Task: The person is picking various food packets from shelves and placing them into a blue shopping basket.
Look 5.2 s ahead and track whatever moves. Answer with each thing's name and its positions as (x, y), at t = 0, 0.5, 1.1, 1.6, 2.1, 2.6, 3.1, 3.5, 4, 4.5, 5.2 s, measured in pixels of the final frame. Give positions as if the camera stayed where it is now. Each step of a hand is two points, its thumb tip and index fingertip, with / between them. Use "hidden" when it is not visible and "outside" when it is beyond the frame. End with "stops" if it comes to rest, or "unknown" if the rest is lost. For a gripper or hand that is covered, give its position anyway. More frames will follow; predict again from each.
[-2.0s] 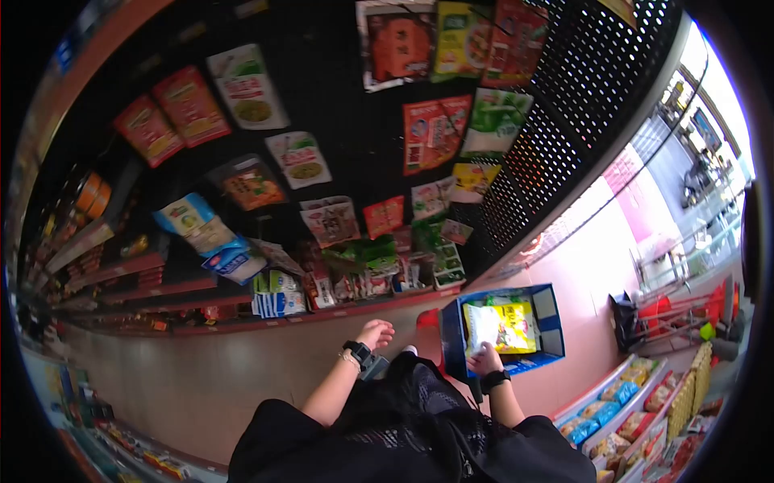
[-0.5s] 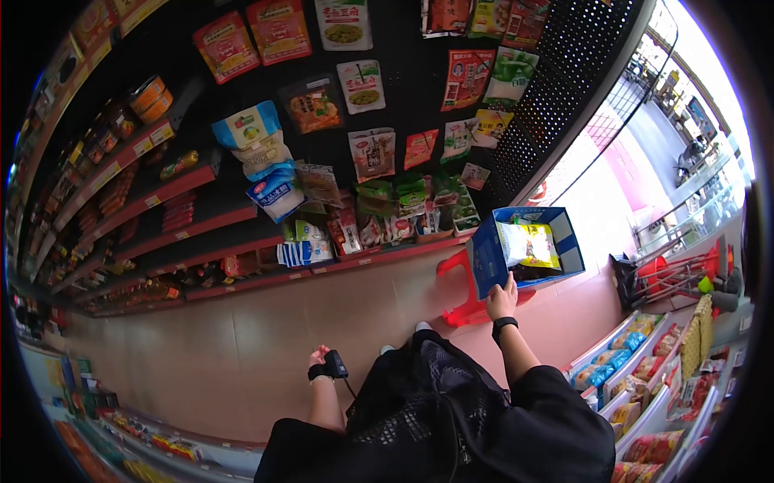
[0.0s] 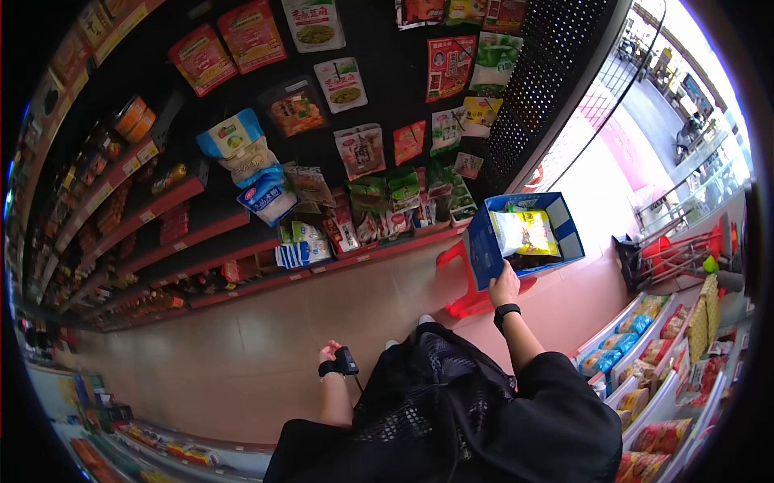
left hand: (333, 353)/(331, 339) (339, 346)/(340, 335) (352, 311)/(353, 304) (498, 244)/(491, 255) (504, 259)/(494, 266) (462, 296)/(461, 298) (427, 313)/(428, 316) (415, 318)/(415, 321) (411, 324)/(412, 327) (411, 330)/(413, 333) (442, 281)/(443, 283)
right hand: (496, 276)/(504, 259) (490, 288)/(491, 284) (507, 281)/(505, 273) (555, 261)/(550, 258) (546, 266)/(542, 263) (501, 277)/(503, 270) (502, 276)/(504, 275) (500, 276)/(502, 274) (492, 282)/(495, 282) (480, 295)/(483, 293) (507, 264)/(498, 267)

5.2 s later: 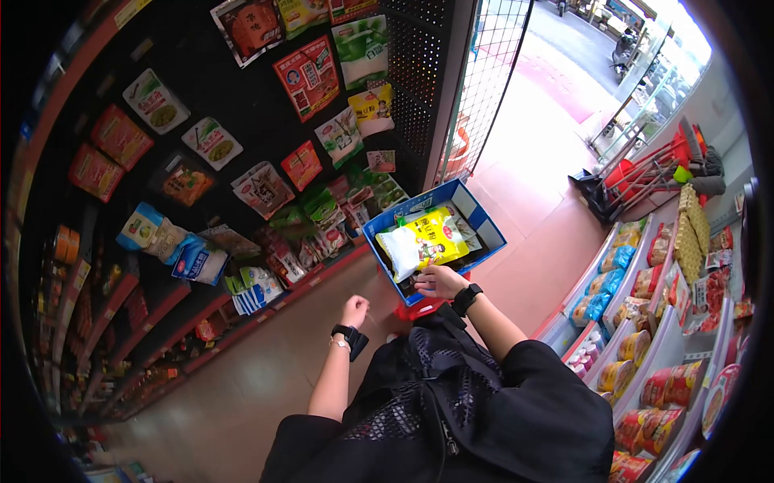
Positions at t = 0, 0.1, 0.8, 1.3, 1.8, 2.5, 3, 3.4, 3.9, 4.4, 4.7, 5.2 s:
yellow and white pea starch packet: (422, 244) (422, 244) (426, 238) (423, 240) (362, 261) (288, 275) (321, 218) (348, 166) (377, 135) (393, 130) (393, 133) (381, 126)
left hand: (366, 298)/(368, 300) (373, 279)/(375, 281) (405, 237)/(389, 230) (406, 242)/(389, 241) (352, 285)/(350, 274) (288, 299)/(288, 289) (312, 228)/(313, 218) (337, 170)/(338, 168) (370, 143)/(372, 141) (391, 130)/(390, 132) (391, 134)/(389, 138) (382, 126)/(379, 131)
right hand: (425, 264)/(419, 268) (432, 256)/(426, 261) (442, 251)/(438, 257) (439, 239)/(435, 237) (383, 266)/(380, 251) (306, 274)/(305, 266) (344, 220)/(342, 212) (374, 181)/(387, 170) (377, 177)/(384, 184) (396, 166)/(396, 165) (394, 170)/(396, 170) (397, 163)/(393, 160)

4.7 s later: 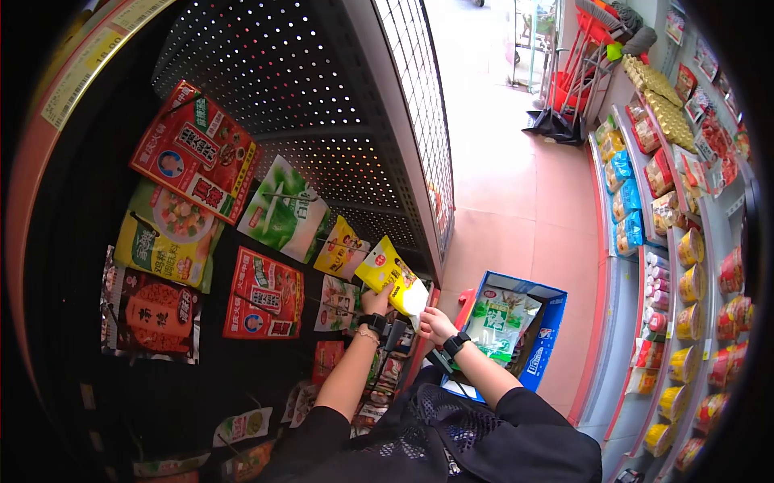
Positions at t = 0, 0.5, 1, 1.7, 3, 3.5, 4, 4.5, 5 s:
yellow and white pea starch packet: (392, 278) (369, 271) (357, 257) stops
green and white sugar packet: (497, 324) (497, 324) (497, 324) (491, 330) (416, 340) (391, 350) (383, 343) stops
left hand: (391, 280)/(390, 281) (369, 269)/(368, 273) (356, 256)/(363, 255) (485, 362)/(483, 348) (398, 363)/(396, 353) (379, 362)/(380, 358) (366, 346)/(374, 349) (365, 342)/(371, 344) (361, 343)/(369, 342)
right hand: (420, 310)/(419, 304) (417, 300)/(410, 298) (439, 315)/(432, 312) (510, 342)/(520, 344) (445, 350)/(438, 340) (413, 349)/(410, 347) (405, 332)/(406, 328) stops

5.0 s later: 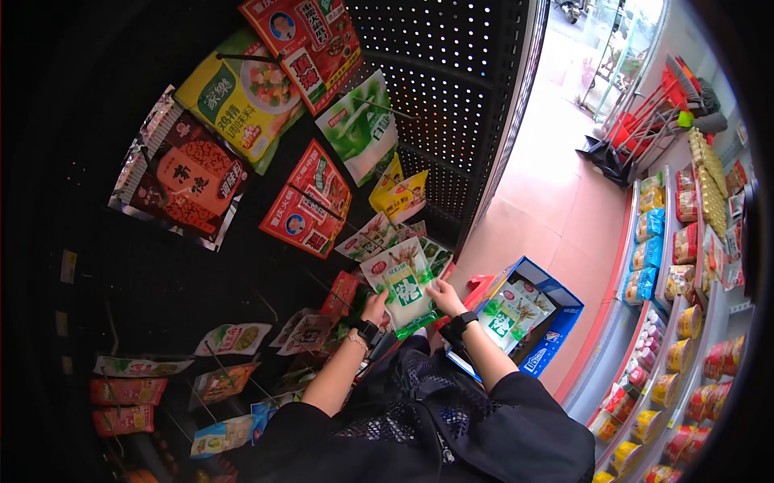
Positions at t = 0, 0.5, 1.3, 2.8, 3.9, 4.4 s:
green and white sugar packet: (403, 287) (390, 266) (380, 248) stops
green and white sugar packet: (503, 318) (503, 318) (503, 318) (528, 324) (404, 305) (402, 280)
left hand: (386, 285)/(393, 287) (376, 271)/(376, 271) (407, 272)/(414, 270) (507, 340)/(513, 330) (383, 311)/(382, 304) (394, 280)/(395, 279)
right hand: (426, 285)/(426, 283) (412, 265)/(414, 262) (474, 289)/(469, 285) (538, 354)/(542, 333) (422, 298)/(422, 296) (426, 282)/(427, 262)

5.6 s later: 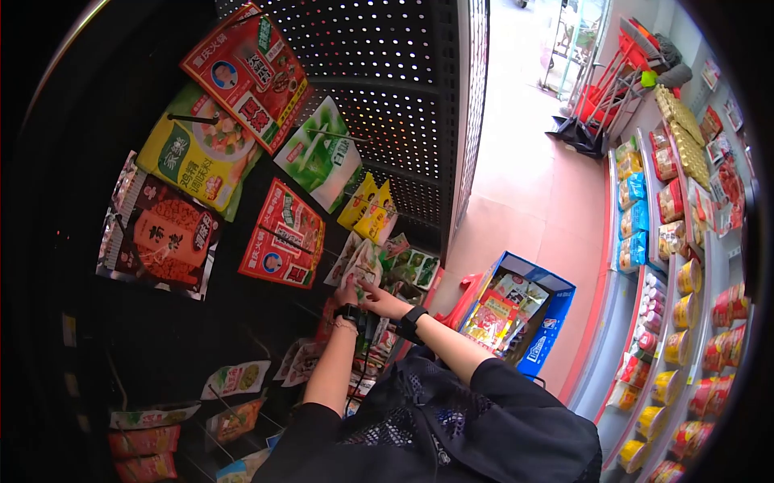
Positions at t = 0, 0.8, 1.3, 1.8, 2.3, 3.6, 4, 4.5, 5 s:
red pickled mustard packet: (493, 320) (490, 323) (488, 319) (513, 328) (446, 400) outside outside outside outside
left hand: (352, 271)/(350, 282) (477, 303)/(482, 301) (492, 343)/(493, 336) (506, 342)/(495, 325) (444, 414)/(447, 405) outside outside outside outside
right hand: (362, 302)/(358, 277) (507, 324)/(506, 321) (499, 323)/(505, 327) (523, 332)/(526, 329) (475, 383)/(471, 377) outside outside outside outside

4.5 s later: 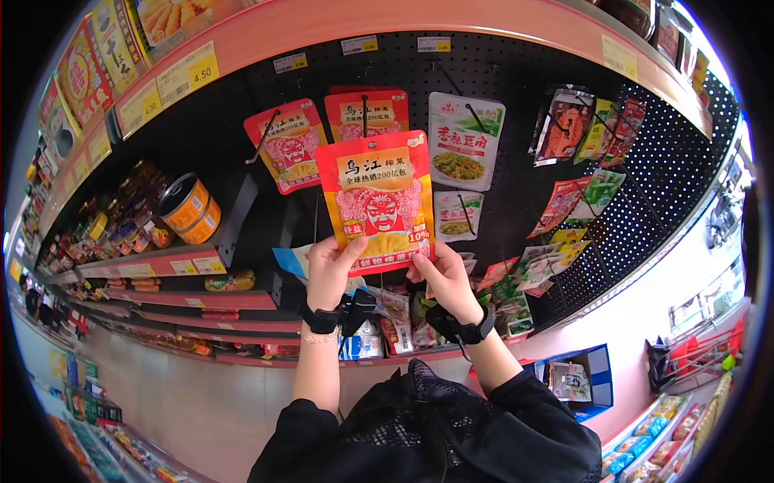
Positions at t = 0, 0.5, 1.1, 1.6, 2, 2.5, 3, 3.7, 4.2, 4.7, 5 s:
red pickled mustard packet: (379, 202) (374, 194) (369, 143) (375, 148) stops
left hand: (362, 236)/(368, 232) (356, 224)/(363, 221) (349, 188)/(348, 178) (420, 285)/(427, 286) (484, 355)/(488, 358) (504, 374)/(505, 376) (577, 368)/(578, 368) (555, 390)/(549, 394) (570, 389)/(569, 392) (582, 417)/(579, 413) (580, 402)/(579, 390)
right hand: (418, 253)/(410, 249) (415, 244)/(408, 243) (422, 256)/(411, 255) (471, 325)/(465, 326) (502, 401)/(500, 400) (527, 428)/(523, 426) (596, 413)/(593, 407) (581, 388)/(578, 386) (582, 389)/(571, 395) (598, 388)/(590, 389) (606, 386)/(599, 378)

